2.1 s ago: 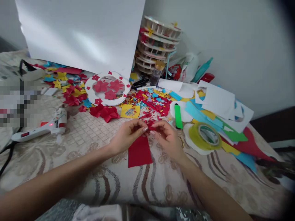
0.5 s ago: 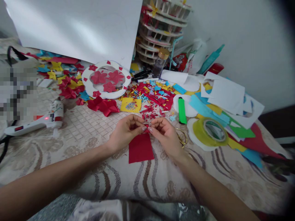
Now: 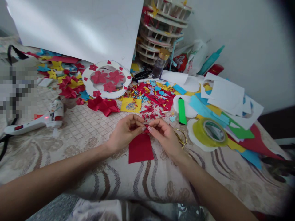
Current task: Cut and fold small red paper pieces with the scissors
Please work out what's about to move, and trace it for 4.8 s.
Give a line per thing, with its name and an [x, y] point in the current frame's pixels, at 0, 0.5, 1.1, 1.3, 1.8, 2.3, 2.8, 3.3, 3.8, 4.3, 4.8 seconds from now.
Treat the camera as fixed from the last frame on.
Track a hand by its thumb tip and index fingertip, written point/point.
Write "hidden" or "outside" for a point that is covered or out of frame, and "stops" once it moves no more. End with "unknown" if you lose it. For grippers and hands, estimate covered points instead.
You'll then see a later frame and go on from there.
left hand: [147, 128]/[144, 123] [147, 129]/[144, 123] [146, 128]/[144, 121] [146, 127]/[144, 121] [151, 134]/[146, 136] [146, 123]/[147, 133] [146, 126]/[144, 133] [146, 130]/[143, 134] [148, 131]/[145, 135] [144, 126]/[139, 132] [146, 130]/[145, 130]
right hand: [149, 128]/[150, 127] [153, 124]/[151, 132] [150, 132]/[152, 138] [153, 127]/[152, 134] [151, 130]/[152, 134] [152, 128]/[154, 133] [152, 130]/[152, 134] [157, 126]/[151, 119] [150, 131]/[150, 133] [166, 125]/[167, 129] [182, 137]/[180, 130]

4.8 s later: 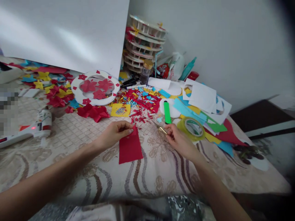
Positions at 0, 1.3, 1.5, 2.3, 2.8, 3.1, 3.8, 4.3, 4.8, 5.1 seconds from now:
gold-handled scissors: [162, 130] [146, 127] [144, 131] [142, 136] stops
left hand: [134, 131]/[134, 131] [137, 126]/[135, 130] [135, 124]/[133, 129] [133, 122]/[131, 127] stops
right hand: [167, 135]/[165, 129] [146, 132]/[144, 137] [147, 137]/[144, 143] [143, 144]/[145, 149] [144, 142]/[145, 149] [144, 142]/[145, 148] [141, 142]/[145, 150] stops

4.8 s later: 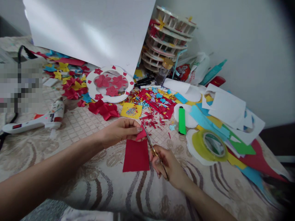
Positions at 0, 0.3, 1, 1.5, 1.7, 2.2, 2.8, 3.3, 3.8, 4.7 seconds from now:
small red paper piece: [141, 134] [141, 134] [142, 136] [150, 145] [150, 140] [149, 137] [145, 137] [140, 127] [138, 126] [138, 126]
gold-handled scissors: [154, 151] [154, 151] [161, 142] [162, 136] [161, 135] [161, 138] [160, 138] [156, 147] [152, 149] [152, 149]
left hand: [144, 129]/[141, 134] [144, 130]/[141, 133] [145, 133]/[142, 136] [151, 147]/[148, 147] [150, 144]/[147, 144] [149, 139]/[145, 142] [149, 139]/[144, 142] [146, 129]/[144, 131] [144, 126]/[141, 129] [145, 127]/[141, 129]
right hand: [152, 157]/[152, 163] [151, 155]/[153, 163] [159, 144]/[156, 153] [153, 141]/[153, 144] [155, 138]/[155, 146] [152, 144]/[154, 150] [152, 144]/[150, 146] [155, 150]/[150, 156] [148, 152]/[151, 161] [148, 152]/[151, 161]

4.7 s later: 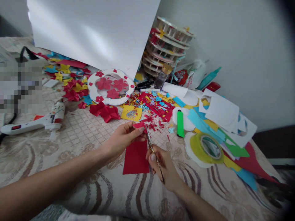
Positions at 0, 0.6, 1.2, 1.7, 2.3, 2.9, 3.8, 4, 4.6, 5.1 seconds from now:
small red paper piece: [140, 128] [140, 128] [140, 129] [143, 136] [144, 137] [147, 138] [146, 141] [145, 141] [144, 140] [146, 142]
gold-handled scissors: [153, 151] [151, 150] [155, 146] [171, 139] [179, 148] stops
left hand: [146, 129]/[142, 131] [146, 128]/[143, 131] [146, 130]/[143, 132] [150, 139]/[146, 140] [149, 142]/[146, 144] [150, 143]/[146, 145] [150, 144]/[149, 148] [149, 142]/[149, 147] [150, 140]/[148, 145] [149, 142]/[147, 148]
right hand: [149, 154]/[151, 163] [148, 154]/[151, 164] [153, 146]/[154, 157] [176, 139]/[175, 138] [149, 137]/[149, 140] [151, 141]/[150, 140] [153, 144]/[146, 142] [153, 146]/[144, 142] [152, 146]/[143, 143] [150, 142]/[151, 144]

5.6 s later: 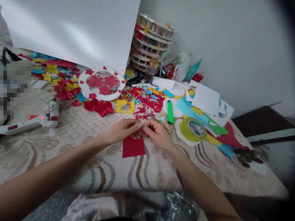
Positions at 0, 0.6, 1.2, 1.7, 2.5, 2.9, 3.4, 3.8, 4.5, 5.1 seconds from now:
left hand: [144, 126]/[141, 133] [141, 125]/[140, 128] [142, 128]/[140, 131] [143, 129]/[141, 132] stops
right hand: [143, 127]/[145, 131] [145, 128]/[144, 123] [147, 128]/[142, 127] [144, 126]/[144, 127] [143, 125]/[145, 124] [144, 124]/[143, 123] [142, 127]/[142, 124] [144, 131]/[142, 129] [143, 129]/[142, 130] [142, 127]/[143, 128]

